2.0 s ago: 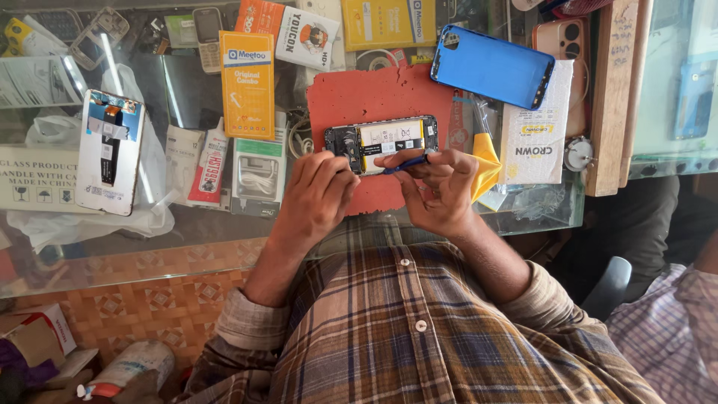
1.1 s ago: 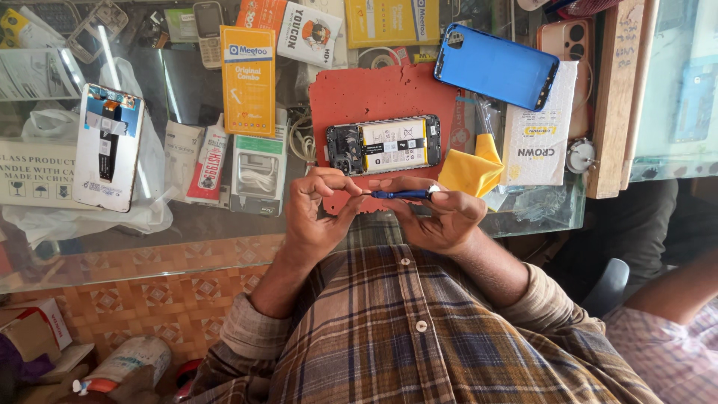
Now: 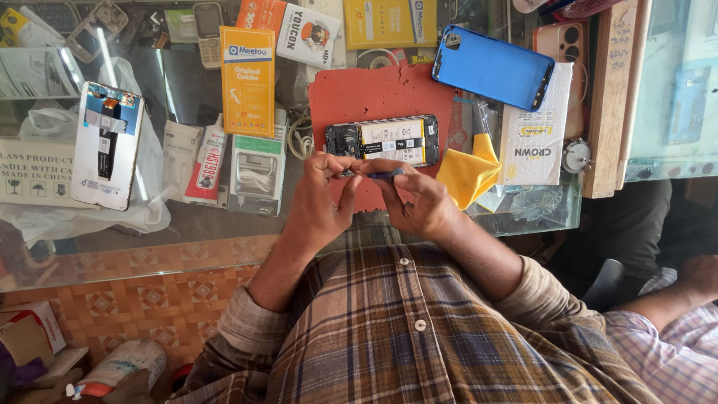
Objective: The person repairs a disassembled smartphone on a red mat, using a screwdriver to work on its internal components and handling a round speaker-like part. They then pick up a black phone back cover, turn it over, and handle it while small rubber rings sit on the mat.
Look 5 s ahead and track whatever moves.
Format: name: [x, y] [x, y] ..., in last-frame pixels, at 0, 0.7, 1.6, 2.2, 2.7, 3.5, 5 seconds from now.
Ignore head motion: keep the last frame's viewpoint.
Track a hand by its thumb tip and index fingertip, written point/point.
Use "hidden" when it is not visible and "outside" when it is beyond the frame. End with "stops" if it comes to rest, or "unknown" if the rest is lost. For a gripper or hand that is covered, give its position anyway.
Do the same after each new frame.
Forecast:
blue precision screwdriver: [381, 175] [376, 171] [379, 172] [367, 170] [570, 147] [612, 184] [414, 242]
round metal speaker: [576, 156] [576, 156] [576, 156] [576, 156] [580, 159] [589, 165] [396, 214]
left hand: [358, 178]/[337, 168] [345, 177]/[340, 162] [344, 170]/[344, 150] [354, 169]/[350, 147] [360, 168]/[354, 142] [360, 169]/[355, 143] [399, 235]/[368, 189]
right hand: [377, 185]/[396, 179] [367, 176]/[388, 163] [360, 181]/[373, 172] [366, 189]/[366, 174] [560, 158]/[561, 123] [561, 176]/[611, 155] [382, 237]/[407, 185]

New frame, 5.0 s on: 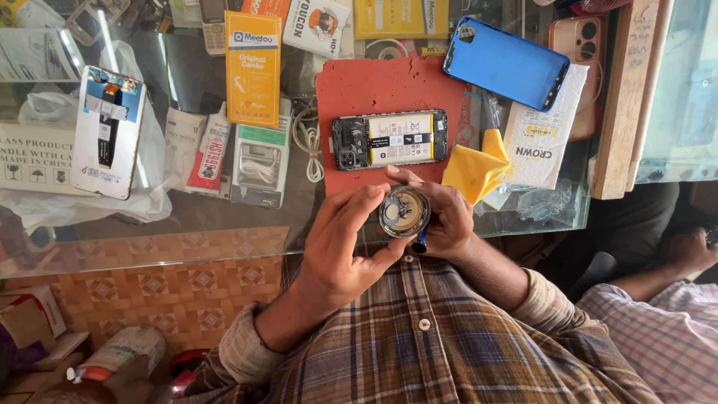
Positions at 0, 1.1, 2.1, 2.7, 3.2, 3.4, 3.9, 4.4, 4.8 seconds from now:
blue precision screwdriver: [421, 240] [431, 228] [448, 181] [445, 181] [450, 244] [449, 247] [436, 265] [464, 244] [472, 236]
round metal speaker: [404, 212] [398, 205] [379, 186] [382, 192] [395, 197] [401, 191] [408, 193] [403, 192] [404, 198]
left hand: [407, 233]/[377, 186] [373, 209]/[372, 187] [349, 184]/[372, 186] [366, 192]/[385, 180] [348, 166]/[355, 152] [378, 211]/[364, 192] [381, 204]/[377, 188] [369, 199]/[381, 183] [378, 200]/[377, 186]
right hand: [388, 234]/[415, 182] [399, 225]/[404, 178] [423, 192]/[409, 160] [413, 197]/[403, 183] [410, 219]/[424, 217] [413, 215]/[426, 213] [417, 208]/[424, 219] [420, 214]/[433, 211] [423, 217]/[434, 213]

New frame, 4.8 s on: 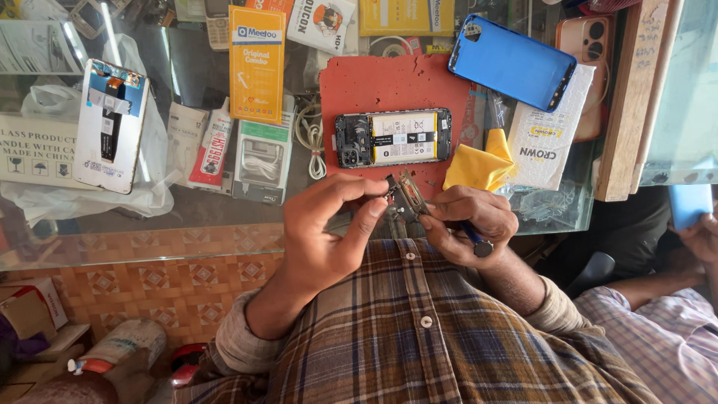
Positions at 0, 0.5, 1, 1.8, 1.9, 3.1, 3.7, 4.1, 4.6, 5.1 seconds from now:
blue precision screwdriver: [475, 237] [472, 244] [468, 235] [459, 226] [458, 224] [407, 111] [431, 144] [397, 182] [370, 157] [355, 125]
round metal speaker: [407, 198] [407, 200] [402, 198] [394, 193] [394, 191] [400, 65] stops
left hand: [381, 200]/[380, 185] [377, 209]/[390, 192] [373, 201]/[378, 191] [374, 199]/[369, 193] [367, 196]/[364, 190] [332, 86]/[330, 83] [339, 175]/[319, 166] [351, 182]/[310, 174] [346, 153]/[312, 142] [324, 143]/[312, 121]
right hand: [426, 217]/[437, 213] [424, 219]/[436, 215] [423, 217]/[434, 215] [415, 212]/[426, 208] [416, 211]/[426, 206] [413, 100]/[405, 84] [414, 153]/[472, 128] [387, 194]/[430, 185] [362, 161]/[379, 157] [354, 132]/[364, 120]

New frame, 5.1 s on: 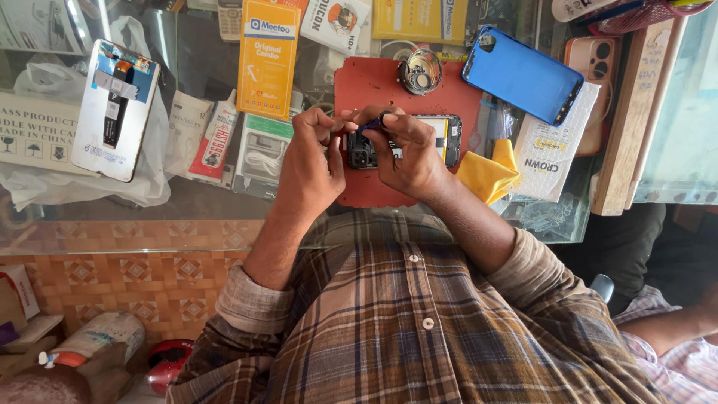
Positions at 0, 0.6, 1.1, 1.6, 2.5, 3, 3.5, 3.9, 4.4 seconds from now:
blue precision screwdriver: [372, 126] [358, 121] [360, 123] [362, 125] [362, 127] [467, 79] [467, 90] [514, 154] [501, 245]
round metal speaker: [420, 72] [420, 72] [420, 72] [420, 72] [420, 72] [419, 73] [416, 78] [432, 127] [435, 201]
small black disc: [422, 81] [422, 81] [422, 81] [422, 81] [422, 81] [423, 81] [420, 88] [437, 138] hidden
left hand: [337, 141]/[328, 119] [352, 140]/[325, 109] [352, 139]/[324, 111] [351, 140]/[325, 111] [362, 164]/[334, 114] [358, 163]/[336, 119] [358, 160]/[340, 119] [360, 159]/[343, 119] [399, 231]/[374, 160]
right hand: [369, 132]/[385, 121] [358, 137]/[379, 114] [355, 138]/[380, 115] [357, 136]/[380, 116] [361, 133]/[377, 118] [444, 84]/[458, 81] [436, 75]/[443, 85] [464, 123]/[473, 136] [465, 190]/[477, 185]

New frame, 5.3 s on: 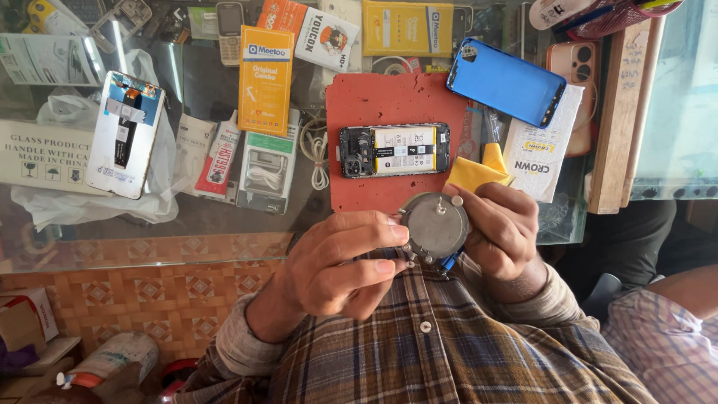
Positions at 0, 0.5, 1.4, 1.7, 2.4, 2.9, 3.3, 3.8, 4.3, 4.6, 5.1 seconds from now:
blue precision screwdriver: [450, 261] [458, 267] [495, 210] [493, 202] [481, 229] [475, 222] [456, 218] [462, 210] [476, 216] [549, 210] [540, 215]
round metal speaker: [433, 227] [437, 232] [437, 191] [434, 194] [435, 193] [428, 184] [420, 177] [424, 186] [421, 189] stops
small black disc: hidden hidden hidden hidden [425, 208] [424, 198] hidden hidden hidden [485, 193] [478, 202]
left hand: [402, 260]/[382, 260] [405, 258]/[400, 247] [428, 237]/[408, 176] [420, 233]/[406, 182] [413, 222]/[411, 181] [409, 213]/[407, 178] [408, 201]/[408, 169] [412, 194]/[414, 175] [402, 187]/[403, 172] [395, 191]/[398, 174] [396, 194]/[397, 177]
right hand: [445, 214]/[471, 226] [470, 223]/[474, 232] [448, 205]/[456, 207] [448, 208]/[438, 194] [436, 216]/[469, 215] [436, 209]/[457, 208] [426, 206]/[431, 170] [422, 208]/[430, 190] [441, 205]/[456, 197] [487, 195]/[493, 178] [483, 212]/[495, 206]

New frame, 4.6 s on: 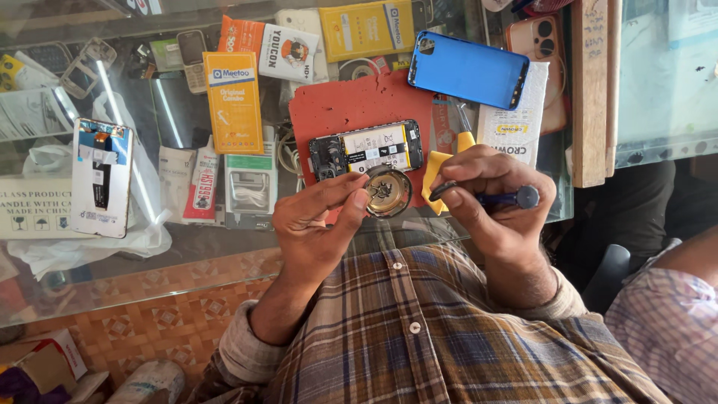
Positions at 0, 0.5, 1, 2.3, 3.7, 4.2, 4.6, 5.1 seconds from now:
blue precision screwdriver: [508, 199] [497, 206] [457, 207] [486, 171] [372, 226] [470, 182] [475, 186] [462, 188]
round metal speaker: [385, 192] [386, 196] [386, 197] [420, 196] [364, 199] [426, 190] [424, 215] [416, 220]
small black disc: [443, 190] [436, 201] [399, 207] hidden hidden hidden hidden hidden
left hand: [360, 198]/[361, 182] [361, 201]/[359, 185] [363, 203]/[363, 185] [395, 217]/[391, 191] [323, 189]/[317, 189] [363, 206]/[359, 197] [410, 251]/[408, 190] [391, 239]/[399, 194]
right hand: [446, 192]/[450, 174] [442, 211]/[454, 202] [413, 197]/[411, 186] [448, 188]/[446, 189] [386, 217]/[371, 205] [444, 184]/[443, 187] [452, 200]/[448, 203] [444, 199]/[431, 200]

